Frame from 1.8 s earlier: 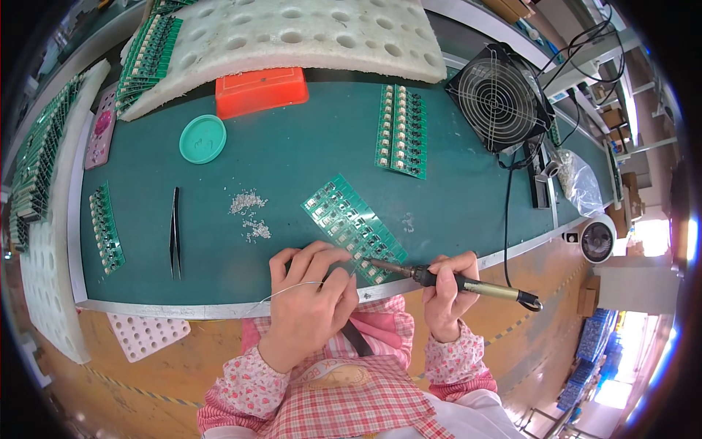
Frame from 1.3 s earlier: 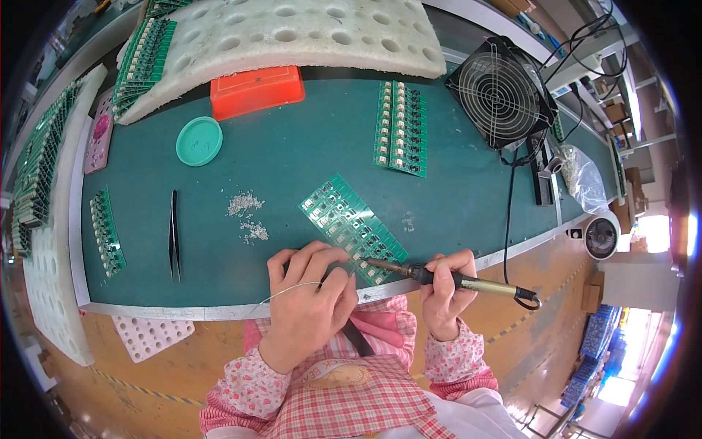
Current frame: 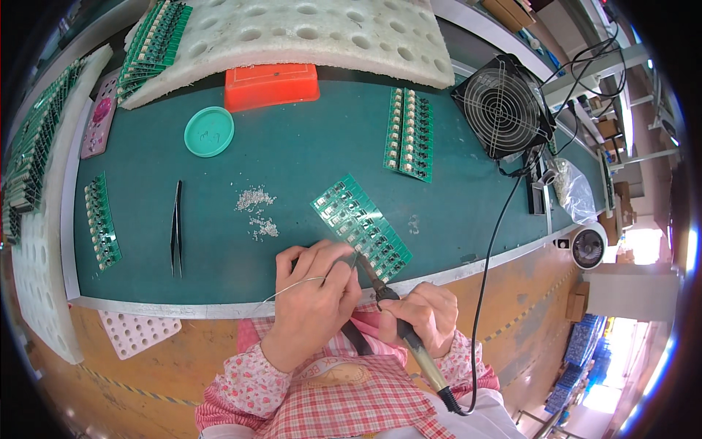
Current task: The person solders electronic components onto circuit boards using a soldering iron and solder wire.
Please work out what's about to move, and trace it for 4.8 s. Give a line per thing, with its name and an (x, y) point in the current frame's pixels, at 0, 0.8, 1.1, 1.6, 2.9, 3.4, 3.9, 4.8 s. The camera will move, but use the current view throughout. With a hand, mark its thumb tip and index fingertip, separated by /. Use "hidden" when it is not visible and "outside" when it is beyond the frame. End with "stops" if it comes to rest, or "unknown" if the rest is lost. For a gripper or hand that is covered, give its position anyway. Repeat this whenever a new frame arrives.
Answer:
soldering iron: (406, 331) (432, 310) (412, 319) (449, 298) (453, 270) (440, 258) (439, 254) (552, 254)
solder wire: (308, 279) (303, 271) (303, 272) (300, 265) (299, 264) (300, 261) (293, 258) (281, 252)
left hand: (348, 274)/(342, 277) (347, 272)/(339, 277) (345, 271)/(338, 275) (343, 266)/(337, 268) (340, 264)/(335, 264) (340, 263)/(334, 262) unknown
right hand: (381, 305)/(389, 303) (402, 286)/(413, 286) (390, 291)/(395, 297) (423, 278)/(433, 280) (440, 254)/(439, 258) (429, 242)/(428, 248) (436, 233)/(428, 246) (553, 238)/(551, 234)

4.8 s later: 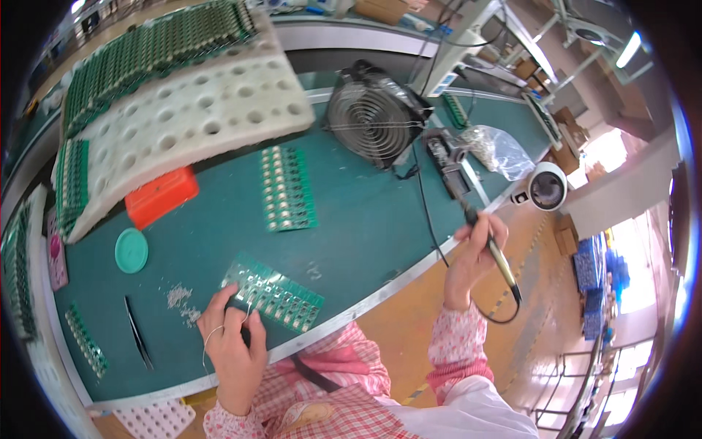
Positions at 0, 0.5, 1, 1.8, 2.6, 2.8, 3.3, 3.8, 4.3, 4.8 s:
soldering iron: (485, 235) (484, 218) (336, 320) (347, 332) (330, 339) (328, 343) (344, 349) (330, 341) (338, 357) (341, 334)
solder wire: (217, 328) (227, 336) (267, 353) (240, 339) (244, 339) (244, 340) (240, 339) (233, 331) stops
left hand: (252, 316)/(246, 325) (263, 324)/(260, 325) (298, 353)/(293, 352) (270, 326)/(262, 338) (273, 325)/(265, 335) (273, 325)/(264, 336) (271, 325)/(263, 326) (265, 320)/(256, 337) unknown
right hand: (478, 219)/(476, 216) (469, 197)/(470, 189) (336, 344)/(317, 336) (315, 326)/(326, 315) (300, 335)/(310, 325) (301, 332)/(304, 328) (316, 336)/(318, 334) (299, 334)/(310, 328) (311, 343)/(313, 339) (309, 320)/(314, 315)

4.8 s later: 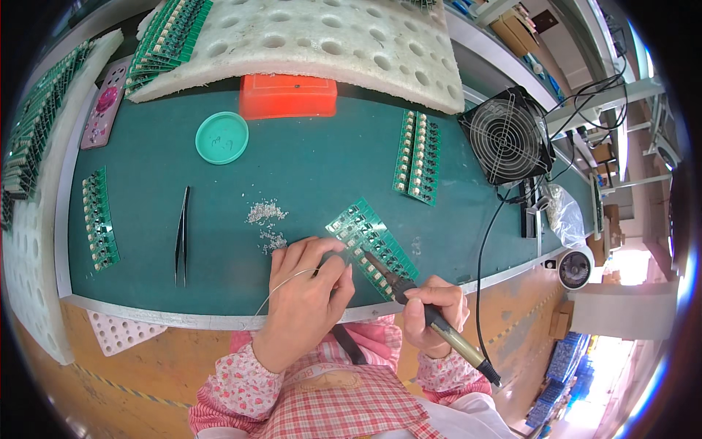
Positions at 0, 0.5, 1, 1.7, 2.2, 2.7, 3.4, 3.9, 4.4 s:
soldering iron: (431, 316) (411, 317) (445, 298) (439, 267) (448, 268) (425, 300) (395, 317) (440, 274) (437, 265)
solder wire: (299, 272) (299, 273) (299, 272) (298, 272) (294, 273) (295, 266) (300, 269) (299, 265) (287, 257)
left hand: (343, 272)/(331, 284) (343, 270)/(333, 280) (343, 271)/(333, 279) (343, 269)/(333, 275) (340, 270)/(329, 276) (336, 264)/(328, 268) (337, 266)/(330, 267) (337, 265)/(330, 266) (329, 255)/(323, 259)
right hand: (401, 292)/(415, 290) (382, 294)/(393, 290) (419, 280)/(428, 278) (429, 255)/(427, 257) (448, 254)/(442, 256) (394, 277)/(409, 275) (370, 293)/(378, 290) (422, 258)/(425, 259) (419, 249)/(423, 251)

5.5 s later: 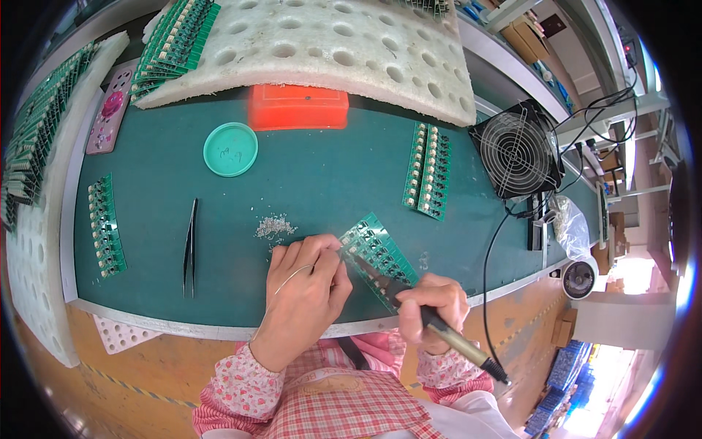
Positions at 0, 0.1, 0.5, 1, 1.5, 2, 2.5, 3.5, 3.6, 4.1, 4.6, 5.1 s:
soldering iron: (429, 317) (442, 306) (417, 279) (405, 271) (424, 276) (430, 272) (428, 276) (425, 325) (420, 327) (414, 325) (410, 329) (407, 331)
solder wire: (295, 271) (295, 271) (290, 270) (292, 278) (276, 285) hidden hidden (260, 281) (265, 279) (274, 280) stops
green circuit board panel: (380, 261) (380, 261) (379, 259) (370, 256) (364, 255) (347, 261) (338, 255) (360, 257) stops
left hand: (336, 268)/(330, 272) (336, 268)/(330, 272) (337, 267)/(330, 273) (338, 265)/(337, 268) (333, 256)/(335, 236) (318, 249)/(329, 232) (308, 247)/(317, 228) (313, 277)/(307, 292) (323, 291)/(314, 301) (328, 294)/(320, 303) stops
right hand: (393, 294)/(405, 294) (405, 289)/(419, 287) (376, 291)/(415, 253) (358, 295)/(416, 247) (359, 300)/(438, 248) (401, 283)/(434, 244) (413, 280)/(426, 247) (407, 311)/(419, 305) (392, 313)/(406, 309) (384, 313)/(399, 308) (380, 314)/(398, 309) (374, 321)/(399, 314)

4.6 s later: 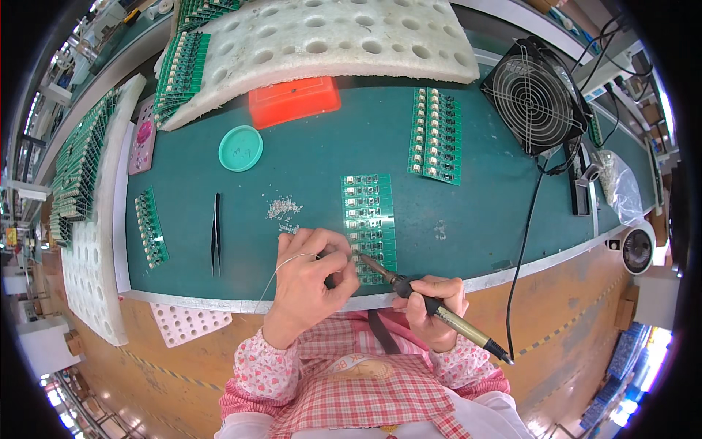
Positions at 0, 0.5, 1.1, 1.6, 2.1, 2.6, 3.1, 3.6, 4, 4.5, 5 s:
soldering iron: (430, 305) (424, 308) (441, 301) (416, 267) (401, 261) (398, 257) (402, 253) (429, 250) (427, 251) (451, 148) (468, 181)
solder wire: (292, 257) (292, 255) (287, 256) (279, 248) (280, 244) (280, 234) (302, 220) (230, 235) (186, 245) (145, 254) (174, 301)
green circuit board panel: (369, 229) (369, 229) (369, 229) (368, 230) (367, 228) (368, 225) (371, 218) (324, 204) (164, 214) (160, 218) (155, 219)
left hand: (346, 269)/(336, 278) (347, 267)/(336, 276) (338, 260)/(331, 270) (327, 237)/(326, 235) (328, 232)/(327, 227) (339, 225)/(329, 219) (349, 216)/(335, 213) (304, 204)/(290, 200) (153, 215)/(145, 219) (176, 233)/(152, 220) (201, 277)/(195, 269)
right hand: (398, 289)/(416, 283) (391, 296)/(411, 288) (408, 290)/(425, 282) (388, 270)/(403, 250) (377, 272)/(394, 235) (372, 270)/(390, 233) (374, 271)/(395, 232) (391, 261)/(423, 227) (396, 262)/(423, 227) (417, 176)/(444, 127) (461, 191)/(466, 158)

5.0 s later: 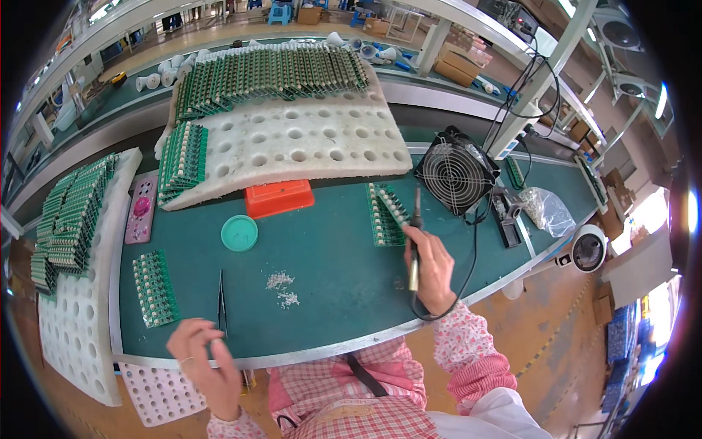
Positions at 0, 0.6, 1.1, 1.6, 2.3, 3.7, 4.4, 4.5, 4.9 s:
soldering iron: (415, 244) (378, 313) (383, 336) (373, 306) (374, 293) (395, 303) stops
solder wire: (186, 359) (289, 357) (322, 362) (210, 336) (277, 337) (247, 320) stops
green circuit board panel: (396, 214) (357, 280) (348, 295) stops
black tweezers: (222, 303) (222, 303) (222, 303) (222, 303) (309, 343) (263, 313) stops
left hand: (211, 337)/(206, 330) (320, 346)/(322, 347) (354, 356)/(351, 354) (247, 325)/(245, 334) (314, 348)/(319, 336) (268, 313)/(268, 307) stops
right hand: (410, 253)/(411, 228) (362, 328)/(364, 306) (372, 353)/(365, 337) (357, 330)/(358, 299) (355, 320)/(346, 295) (380, 317)/(377, 302) unknown

